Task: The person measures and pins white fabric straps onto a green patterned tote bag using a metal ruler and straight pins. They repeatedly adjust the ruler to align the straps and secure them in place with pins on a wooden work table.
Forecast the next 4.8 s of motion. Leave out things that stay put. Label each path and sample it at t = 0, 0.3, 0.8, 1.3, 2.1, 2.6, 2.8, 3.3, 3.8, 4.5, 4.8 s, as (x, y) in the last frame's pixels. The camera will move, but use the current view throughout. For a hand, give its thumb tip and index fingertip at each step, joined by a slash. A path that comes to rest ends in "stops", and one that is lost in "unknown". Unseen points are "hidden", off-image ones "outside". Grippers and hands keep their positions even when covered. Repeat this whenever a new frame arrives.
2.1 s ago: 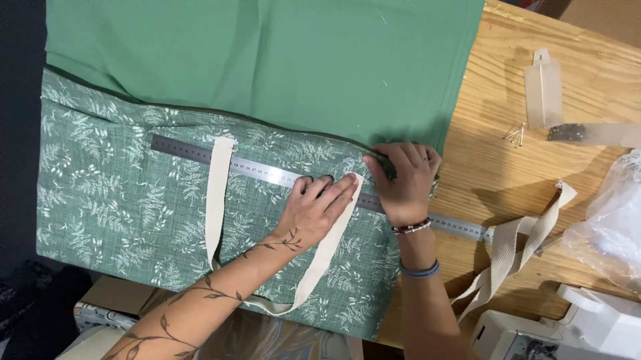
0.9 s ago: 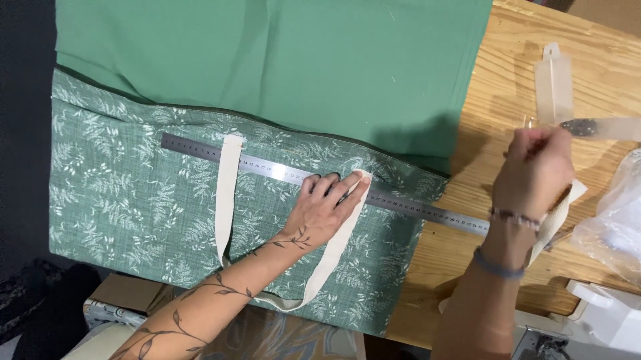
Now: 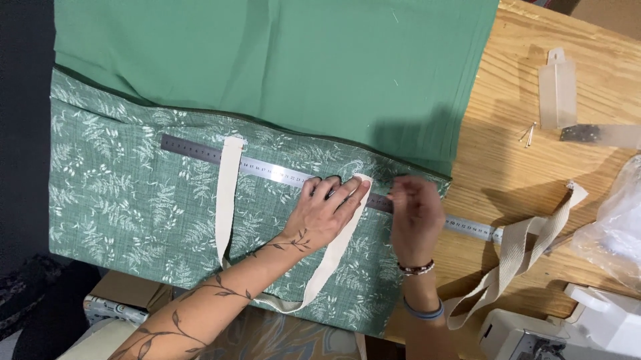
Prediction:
straight pin: (423, 173) (386, 188) (373, 184) (371, 184) stops
left hand: (358, 200)/(364, 185) (360, 199)/(365, 183) (358, 199)/(362, 184) (359, 184)/(358, 185) (356, 188)/(355, 186) (356, 188)/(355, 185) (356, 189)/(357, 184) (356, 190)/(355, 184) (356, 195)/(361, 191) (346, 209)/(369, 192) (355, 212)/(372, 193)
right hand: (399, 184)/(398, 181) (389, 188)/(387, 185) (378, 189)/(377, 187) (379, 191)/(376, 186) (377, 188)/(379, 186) (373, 186)/(376, 187) (372, 186)/(376, 186) (362, 186)/(369, 186) (389, 201)/(386, 197) (409, 223)/(410, 211) (427, 234)/(443, 221)

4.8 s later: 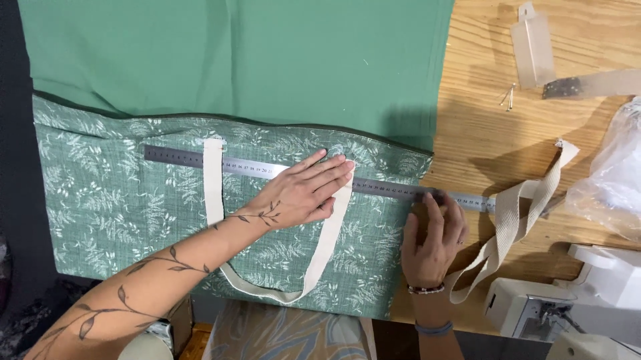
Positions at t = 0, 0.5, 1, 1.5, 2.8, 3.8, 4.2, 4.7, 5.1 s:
right hand: (414, 211)/(427, 196) (363, 188)/(366, 182) (357, 173)/(357, 171) (409, 180)/(406, 186) (428, 215)/(433, 214) (415, 210)/(418, 207) (417, 210)/(417, 208) (427, 216)/(424, 218) (431, 215)/(428, 217)

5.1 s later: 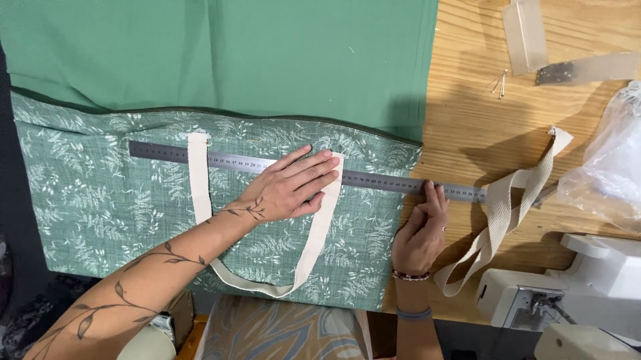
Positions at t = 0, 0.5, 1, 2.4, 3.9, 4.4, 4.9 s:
left hand: (325, 191)/(339, 174) (324, 192)/(340, 176) (326, 191)/(339, 178) (331, 202)/(345, 177) stops

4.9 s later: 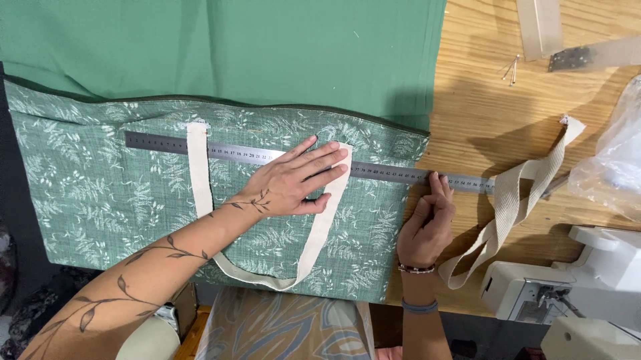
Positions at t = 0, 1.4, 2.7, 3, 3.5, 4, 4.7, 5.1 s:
cream webbing strap: (314, 247) (312, 249) (302, 287) (304, 282) (304, 284) (314, 275) stops
left hand: (332, 195)/(347, 169) (330, 192)/(343, 169) (346, 210)/(343, 191) (344, 208)/(344, 184) (343, 212)/(346, 182) stops
right hand: (427, 198)/(424, 201) (438, 198)/(438, 200) (429, 203)/(435, 202) (433, 209)/(434, 205) (421, 222)/(423, 216) (449, 215)/(456, 195) (449, 212)/(456, 189) (449, 212)/(457, 188)

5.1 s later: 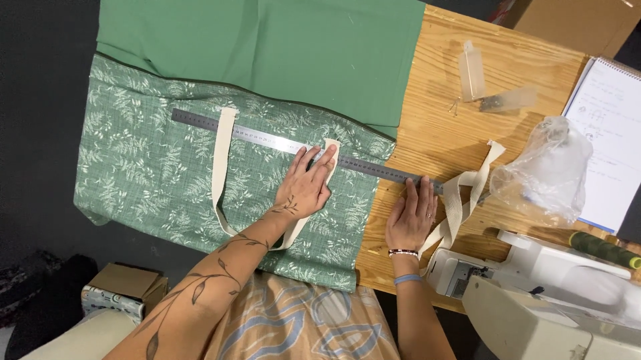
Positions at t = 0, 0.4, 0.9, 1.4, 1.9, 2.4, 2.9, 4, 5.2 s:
cream webbing strap: (296, 229) (298, 228) (299, 222) (299, 222) (298, 219) (298, 215) (298, 212) (295, 215) (293, 218)
left hand: (325, 182)/(334, 160) (323, 181)/(332, 160) (328, 167)/(327, 161) (328, 170)/(328, 161) (325, 170)/(328, 158) (324, 167)/(330, 155) (323, 166)/(329, 153) (321, 159)/(323, 154) (319, 161)/(320, 133)
right hand: (404, 198)/(410, 180) (404, 198)/(410, 180) (404, 197)/(411, 180) (403, 197)/(410, 180) (403, 193)/(406, 181) (352, 139)/(338, 123) (339, 128)/(342, 122) (333, 158)/(334, 144) (342, 161)/(344, 159)

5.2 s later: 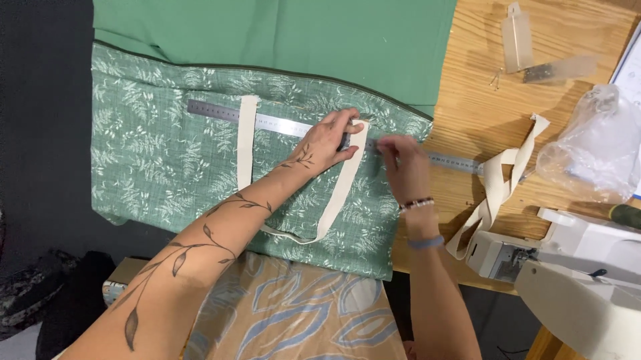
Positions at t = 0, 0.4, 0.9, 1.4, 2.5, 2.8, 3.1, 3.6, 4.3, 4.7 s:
straight pin: hidden (374, 133) (369, 127) (370, 126) (365, 123) stops
left hand: (355, 148)/(357, 117) (355, 148)/(357, 124) (353, 137)/(357, 120) (356, 135)/(363, 111) (361, 136)/(368, 112) (356, 135)/(364, 120) (352, 143)/(359, 133) (352, 166)/(370, 135) (330, 156)/(337, 117) (230, 187)/(233, 171)
right hand: (378, 146)/(380, 143) (376, 136)/(377, 133) (376, 135)/(375, 134) (372, 136)/(376, 136) (366, 133)/(380, 122) (373, 132)/(380, 115) (397, 140)/(395, 138) (384, 176)/(396, 152) (412, 173)/(419, 158) (405, 169)/(417, 148)

